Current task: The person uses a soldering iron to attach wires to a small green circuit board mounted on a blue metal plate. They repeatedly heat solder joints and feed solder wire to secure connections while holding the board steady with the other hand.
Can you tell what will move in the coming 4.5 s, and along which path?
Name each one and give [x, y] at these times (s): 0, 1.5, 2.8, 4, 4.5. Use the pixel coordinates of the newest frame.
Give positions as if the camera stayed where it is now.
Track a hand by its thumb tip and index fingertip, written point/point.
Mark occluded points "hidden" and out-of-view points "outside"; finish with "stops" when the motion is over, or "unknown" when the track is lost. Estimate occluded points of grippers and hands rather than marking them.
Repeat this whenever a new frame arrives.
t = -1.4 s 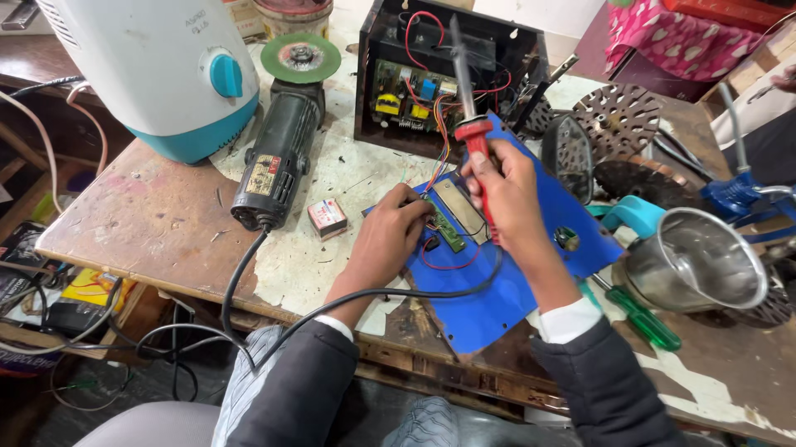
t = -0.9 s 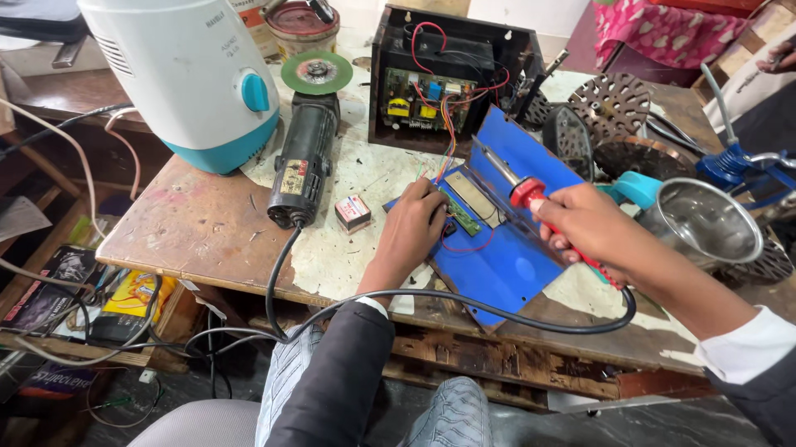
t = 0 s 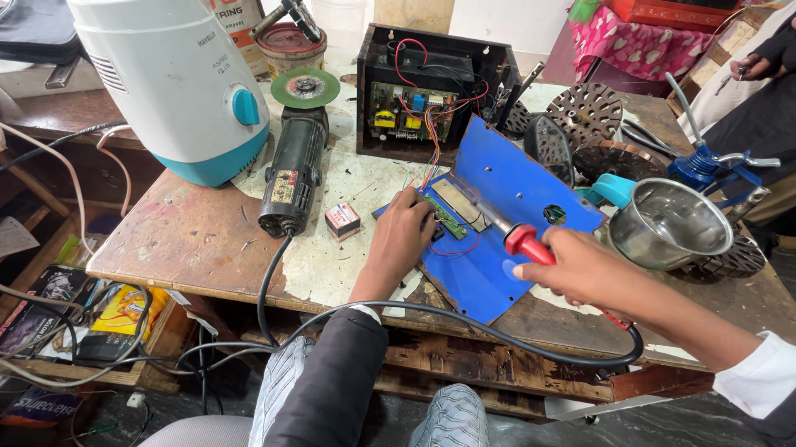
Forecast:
red-handled soldering iron: [525, 242] [506, 209] [490, 216] stops
left hand: [432, 216]/[430, 210] [425, 206]/[424, 200] [421, 200]/[420, 194] stops
right hand: [518, 270]/[548, 267] [505, 227]/[524, 215] [487, 221]/[499, 227] [483, 223]/[499, 238] [482, 224]/[501, 240]

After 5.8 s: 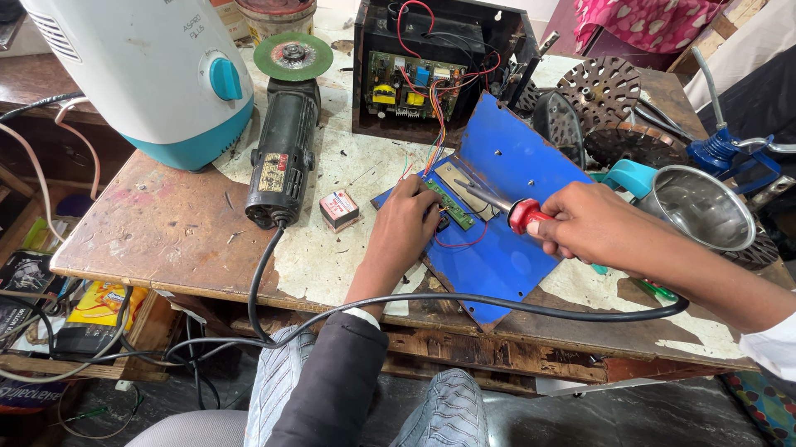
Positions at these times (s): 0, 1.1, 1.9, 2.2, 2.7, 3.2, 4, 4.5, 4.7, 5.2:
red-handled soldering iron: [527, 217] [472, 54] [461, 66] [462, 65] [462, 65] [461, 63] [463, 62] [456, 64] [460, 60] [461, 60]
right hand: [527, 227]/[549, 246] [485, 49]/[462, 60] [473, 70]/[454, 81] [473, 68]/[453, 80] stops

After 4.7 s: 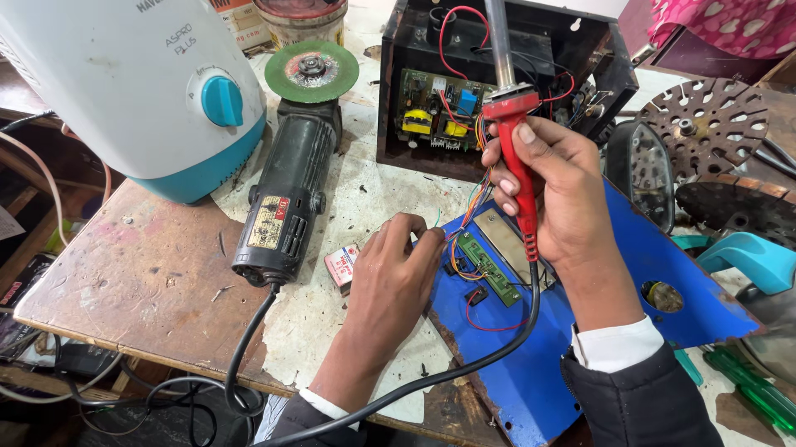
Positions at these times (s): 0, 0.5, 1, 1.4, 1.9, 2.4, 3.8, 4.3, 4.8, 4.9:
red-handled soldering iron: [511, 115] [513, 114] [521, 111] [528, 109] [535, 107] [535, 108] [607, 370] [587, 375] [580, 369] [580, 367]
left hand: [441, 250]/[438, 236] [462, 271]/[461, 254] [464, 293]/[478, 275] [467, 284]/[474, 270] [473, 280]/[478, 269] [473, 282]/[479, 267] [457, 297]/[470, 285] stops
right hand: [523, 127]/[495, 131] [526, 126]/[498, 131] [533, 125]/[505, 129] [540, 123]/[511, 126] [545, 121]/[516, 126] [547, 121]/[517, 126] [590, 401]/[641, 422] [582, 399]/[630, 437] [578, 397]/[624, 430] [579, 394]/[623, 427]

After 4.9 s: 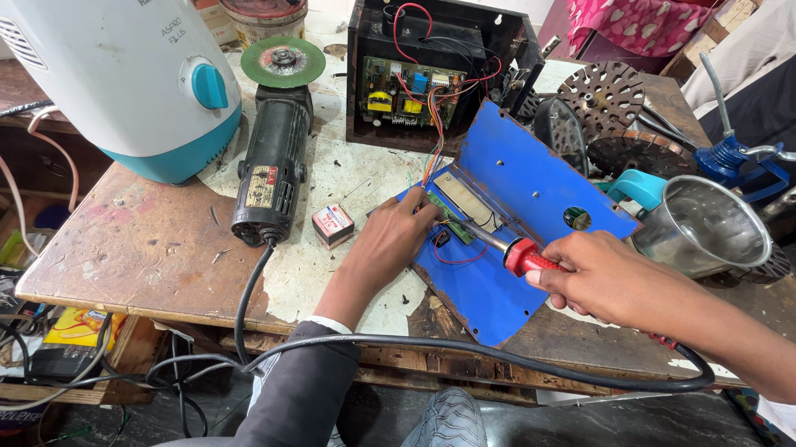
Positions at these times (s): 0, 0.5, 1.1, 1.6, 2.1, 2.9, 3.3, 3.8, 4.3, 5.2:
red-handled soldering iron: [525, 258] [523, 256] [522, 253] [524, 253] [523, 255] [535, 246] [538, 240] [527, 90] [463, 69] [449, 76]
left hand: [431, 224]/[434, 214] [429, 224]/[433, 215] [432, 222]/[435, 213] [430, 223]/[436, 213] [432, 223]/[435, 214] [434, 226]/[436, 214] [433, 227]/[434, 215] [439, 220]/[435, 207] [440, 204]/[443, 192] [432, 205]/[434, 195]
right hand: [525, 276]/[558, 296] [522, 274]/[554, 293] [522, 272]/[559, 293] [523, 272]/[555, 290] [522, 275]/[552, 290] [542, 266]/[576, 286] [542, 262]/[571, 279] [528, 111]/[514, 122] [470, 80]/[452, 88] [456, 89]/[440, 96]

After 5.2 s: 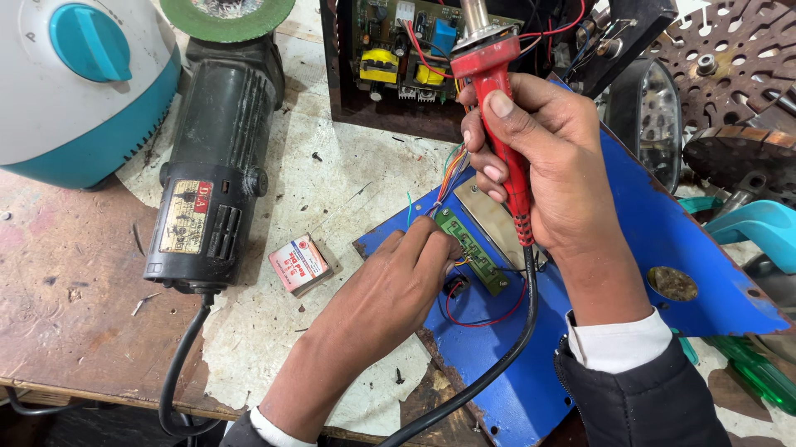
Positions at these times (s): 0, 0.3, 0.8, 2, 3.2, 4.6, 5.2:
red-handled soldering iron: [488, 68] [506, 55] [690, 304] [588, 403] stops
left hand: [440, 270]/[445, 255] [432, 276]/[439, 258] [435, 312]/[432, 293] [443, 307]/[424, 290] [442, 307]/[431, 290] [442, 310]/[428, 293] [442, 313]/[429, 299]
right hand: [498, 99]/[467, 101] [514, 90]/[481, 97] [671, 351]/[710, 339] [585, 441]/[624, 438] [582, 445]/[621, 444] [584, 444]/[623, 445] [589, 443]/outside

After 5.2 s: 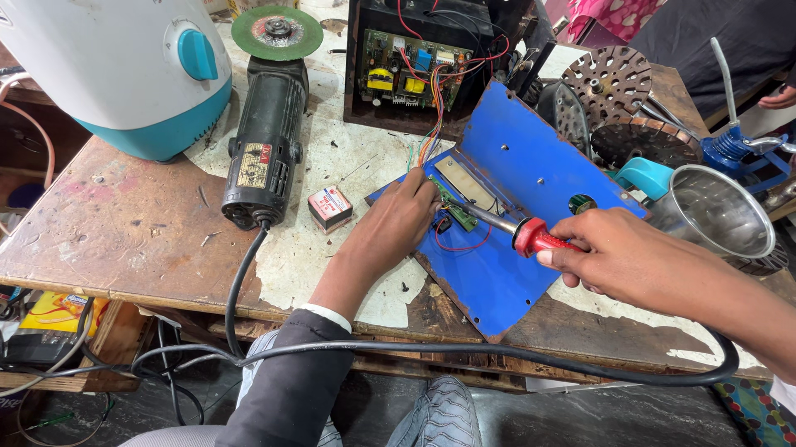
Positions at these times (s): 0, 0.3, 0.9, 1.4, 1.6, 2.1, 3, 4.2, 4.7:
red-handled soldering iron: [534, 238] [535, 241] [535, 239] [538, 234] [538, 234] [522, 173] [450, 78] stops
left hand: [439, 207]/[429, 199] [440, 208]/[430, 200] [440, 206]/[431, 198] [439, 207]/[430, 200] [440, 206]/[431, 199] [440, 206]/[433, 196] [440, 194]/[435, 187] [446, 192]/[437, 185] [421, 165]/[412, 149]
right hand: [533, 253]/[562, 271] [535, 259]/[561, 270] [536, 259]/[565, 272] [541, 251]/[569, 269] [539, 250]/[572, 271] [521, 190]/[534, 220] [460, 88]/[449, 102] stops

